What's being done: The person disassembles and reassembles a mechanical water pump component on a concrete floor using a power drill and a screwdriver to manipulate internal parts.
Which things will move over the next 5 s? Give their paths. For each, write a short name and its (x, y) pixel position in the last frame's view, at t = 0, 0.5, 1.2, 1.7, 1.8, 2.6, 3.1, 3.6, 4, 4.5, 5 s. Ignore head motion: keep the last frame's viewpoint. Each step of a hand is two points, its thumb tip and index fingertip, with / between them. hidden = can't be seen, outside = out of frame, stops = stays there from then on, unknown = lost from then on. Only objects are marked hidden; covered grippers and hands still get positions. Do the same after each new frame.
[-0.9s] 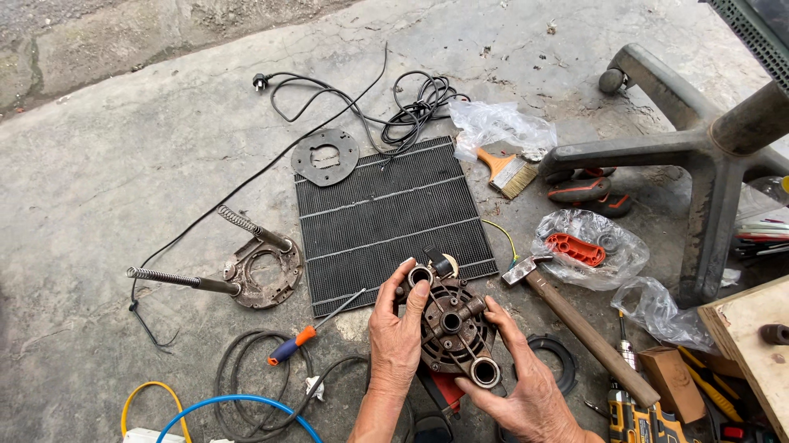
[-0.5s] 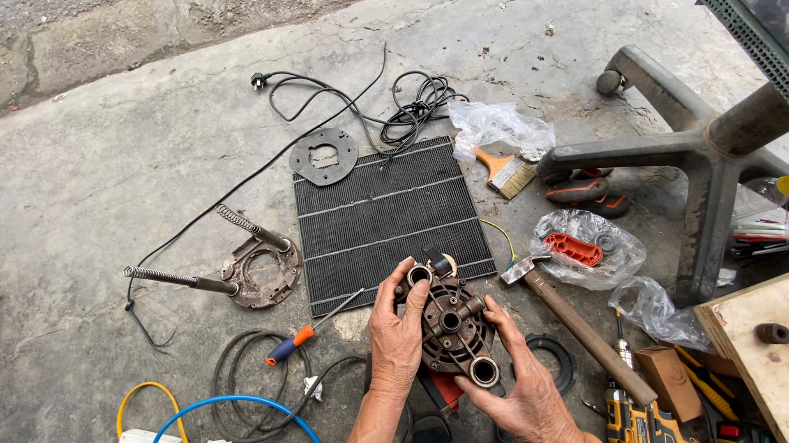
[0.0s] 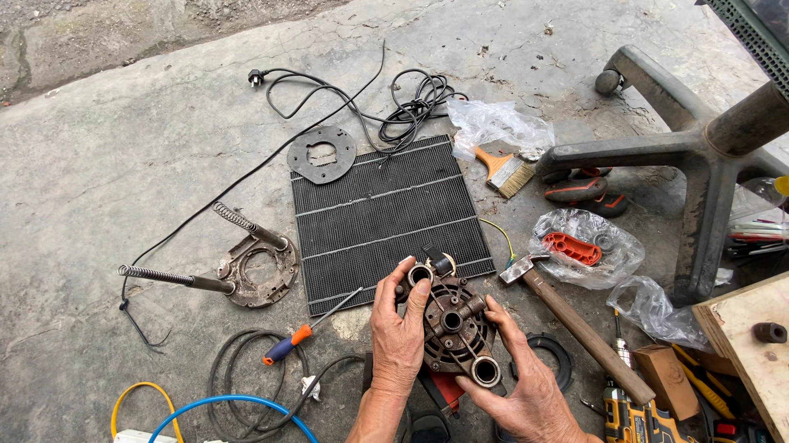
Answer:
left hand: (422, 284)/(412, 261) (421, 285)/(403, 260) (437, 378)/(429, 356) (453, 369)/(441, 367) (452, 369)/(439, 368) (437, 365)/(425, 359) (407, 326)/(405, 306) (422, 340)/(393, 306) (481, 394)/(389, 309) (493, 402)/(387, 311) (497, 405)/(385, 310)
right hand: (461, 383)/(488, 311) (462, 388)/(497, 300) (502, 349)/(496, 322) (499, 326)/(493, 317) (500, 325)/(493, 316) (491, 324)/(482, 314) (455, 285)/(458, 278) (460, 278)/(456, 268) (464, 321)/(458, 287) (457, 310)/(463, 287) (441, 306)/(459, 284)

